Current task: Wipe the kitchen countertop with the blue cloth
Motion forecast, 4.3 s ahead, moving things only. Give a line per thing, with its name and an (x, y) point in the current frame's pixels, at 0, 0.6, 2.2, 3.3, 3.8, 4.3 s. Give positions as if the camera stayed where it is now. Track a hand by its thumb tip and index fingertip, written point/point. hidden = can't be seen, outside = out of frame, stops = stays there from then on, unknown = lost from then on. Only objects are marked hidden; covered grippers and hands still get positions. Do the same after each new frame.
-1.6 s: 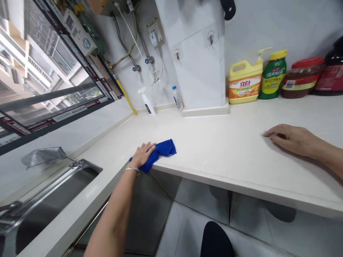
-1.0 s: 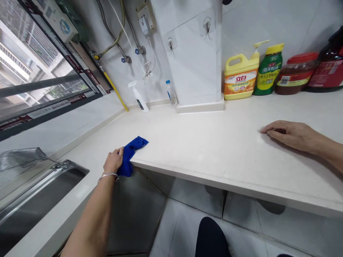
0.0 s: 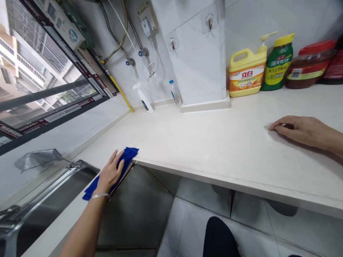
blue cloth: (111, 173) (85, 206) (119, 166) outside (86, 213) (109, 183)
left hand: (125, 159)/(124, 150) (104, 196)/(103, 179) (133, 160)/(135, 148) (68, 245)/(74, 219) (106, 199)/(105, 183) (126, 173)/(123, 162)

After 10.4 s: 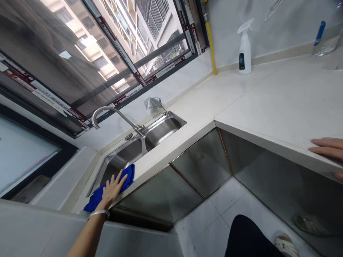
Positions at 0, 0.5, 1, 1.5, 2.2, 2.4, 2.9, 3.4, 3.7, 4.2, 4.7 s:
blue cloth: hidden (149, 159) (181, 136) (193, 126) (155, 157) (135, 174) (133, 176) (131, 178) (129, 179) (167, 148) (188, 131)

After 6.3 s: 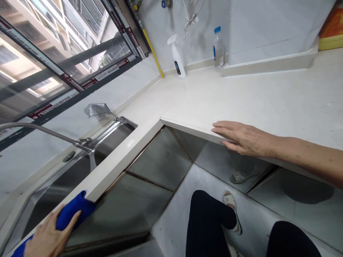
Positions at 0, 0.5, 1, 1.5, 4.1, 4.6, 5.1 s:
blue cloth: hidden hidden (77, 204) (115, 165) hidden (153, 121) (195, 111)

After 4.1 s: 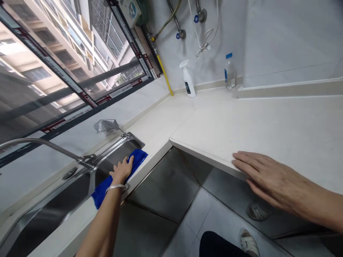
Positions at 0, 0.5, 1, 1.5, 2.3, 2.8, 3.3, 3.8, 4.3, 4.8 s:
blue cloth: hidden (163, 140) (210, 134) (215, 131) (222, 126) (213, 113) (248, 110) (316, 140) (313, 138) (317, 137)
right hand: (250, 178)/(231, 165) (250, 179)/(231, 163) (249, 177)/(236, 168) outside/(310, 158) outside outside outside outside outside (287, 146)/(269, 130)

